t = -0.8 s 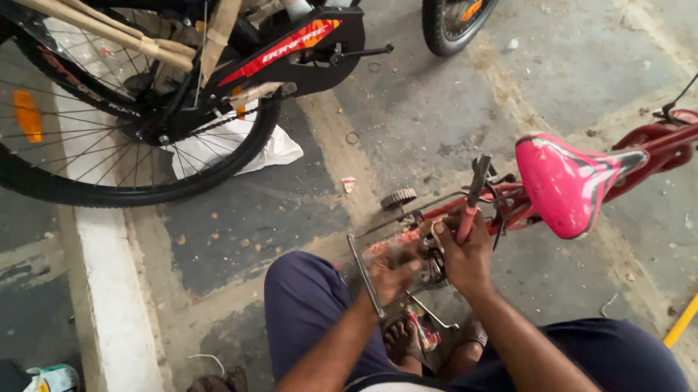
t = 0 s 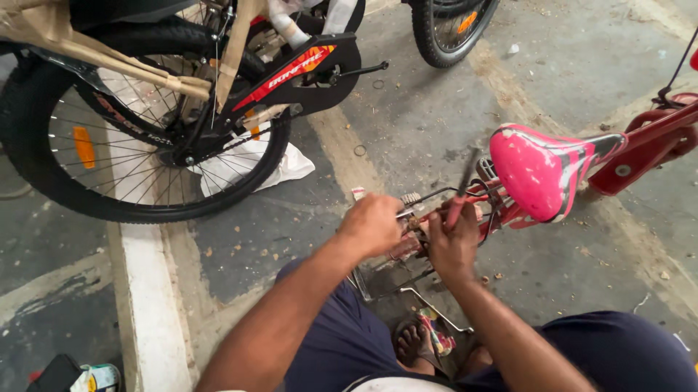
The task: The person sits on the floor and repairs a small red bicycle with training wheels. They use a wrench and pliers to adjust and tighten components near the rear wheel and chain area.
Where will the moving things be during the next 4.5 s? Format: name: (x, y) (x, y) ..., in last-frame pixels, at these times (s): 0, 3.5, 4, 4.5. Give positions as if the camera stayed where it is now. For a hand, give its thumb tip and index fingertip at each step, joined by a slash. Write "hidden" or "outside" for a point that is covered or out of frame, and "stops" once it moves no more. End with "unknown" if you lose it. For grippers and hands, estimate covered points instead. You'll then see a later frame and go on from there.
long red adjustable pliers with black grips: hidden (212, 370) (423, 286) (455, 291)
silver open-ended wrench: hidden hidden (363, 288) (396, 280)
left hand: (398, 220)/(397, 214) outside/(233, 342) (392, 285)/(404, 261) (421, 275)/(429, 267)
right hand: (433, 213)/(440, 210) (611, 286)/(650, 262) (435, 313)/(434, 291) (468, 348)/(472, 327)

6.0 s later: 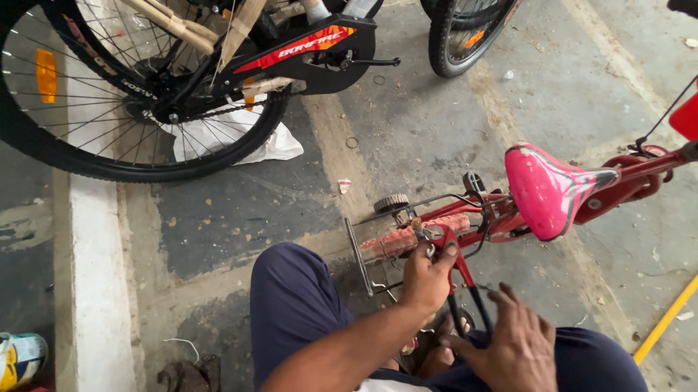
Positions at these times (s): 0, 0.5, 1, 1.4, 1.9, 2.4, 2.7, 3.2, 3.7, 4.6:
long red adjustable pliers with black grips: (460, 278) (466, 264) (464, 254) (461, 256) (460, 259) (462, 260) (466, 255) (473, 254) (475, 252) (469, 252)
silver open-ended wrench: (430, 252) (382, 322) (398, 229) (411, 228) (410, 232) (400, 243) (386, 254) (413, 237) (399, 220) (411, 241)
left hand: (453, 247)/(453, 248) (403, 344)/(407, 342) (417, 238)/(422, 231) (430, 232)/(427, 233) (431, 232)/(426, 237) (416, 256)/(405, 236) (389, 261)/(389, 259) (405, 239)/(404, 234) (408, 223)/(408, 225) (404, 236)/(413, 239)
right hand: (452, 331)/(497, 288) (476, 310)/(478, 278) (485, 310)/(478, 252) (481, 314)/(477, 253) (464, 302)/(505, 258) (469, 312)/(494, 268) (474, 309)/(500, 266) (481, 305)/(502, 262) (483, 305)/(504, 261) (477, 307)/(500, 265)

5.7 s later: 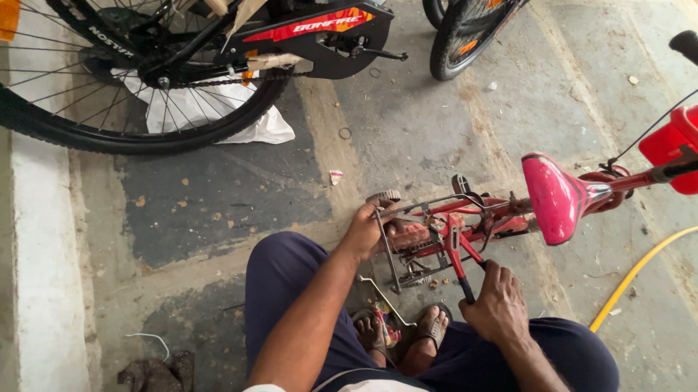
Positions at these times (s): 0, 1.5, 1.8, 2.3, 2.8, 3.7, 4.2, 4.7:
silver open-ended wrench: (395, 215) (421, 237) (410, 229) (388, 216) (406, 241) (423, 242) (418, 240) (410, 236)
left hand: (395, 209)/(398, 210) (422, 252)/(432, 237) (406, 231)/(409, 231) (385, 220)/(389, 217) (401, 253)/(409, 239) (423, 262)/(426, 245) (417, 263)/(417, 246) (403, 245)/(407, 241)

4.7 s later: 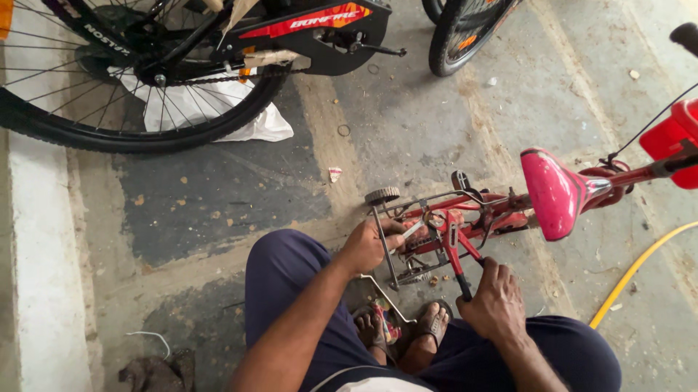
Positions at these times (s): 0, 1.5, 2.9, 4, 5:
silver open-ended wrench: (409, 232) (387, 216) (373, 224) (420, 241) (402, 230)
left hand: (401, 241)/(406, 237) (395, 226)/(395, 212) (371, 223)/(366, 217) (421, 257)/(424, 237) (398, 236)/(407, 229)

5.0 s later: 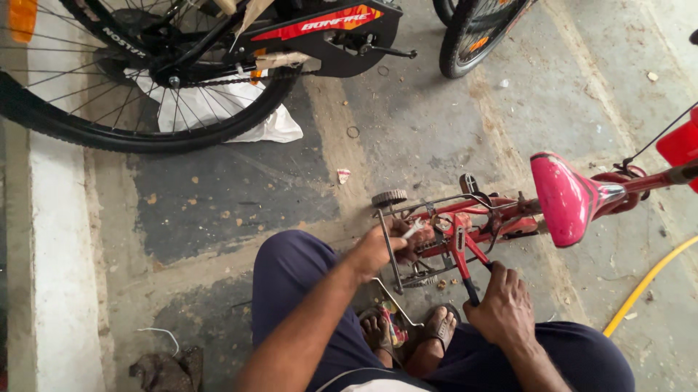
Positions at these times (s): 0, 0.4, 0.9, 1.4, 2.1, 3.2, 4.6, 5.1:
silver open-ended wrench: (409, 233) (422, 220) (414, 218) (417, 219) (430, 232) (400, 208) (424, 248) (415, 235)
left hand: (404, 239)/(413, 232) (430, 226)/(430, 229) (422, 220)/(422, 220) (422, 225)/(424, 223) (435, 244)/(435, 230) (404, 216)/(406, 210) (430, 248)/(440, 239) (416, 238)/(428, 232)

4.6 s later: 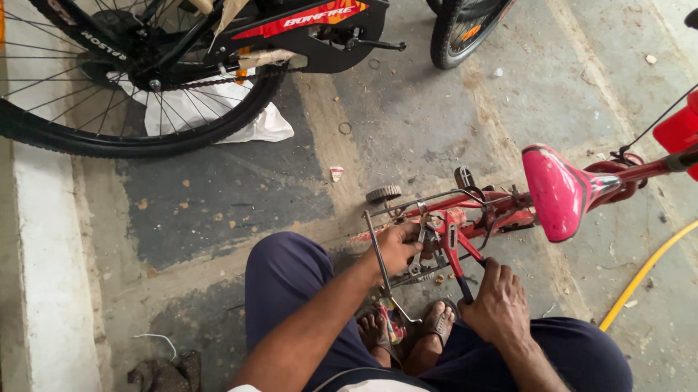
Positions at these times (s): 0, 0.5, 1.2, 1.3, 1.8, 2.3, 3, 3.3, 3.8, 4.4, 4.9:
silver open-ended wrench: (419, 244) (409, 230) (386, 210) (384, 214) (404, 237) (419, 240) (390, 211) (379, 216) (408, 253) stops
left hand: (424, 244)/(434, 234) (410, 234)/(422, 227) (385, 203)/(382, 200) (383, 210)/(379, 208) (395, 243)/(398, 230) (421, 253)/(426, 239) (387, 215)/(391, 207) (367, 204)/(373, 208) (413, 218)/(421, 219) stops

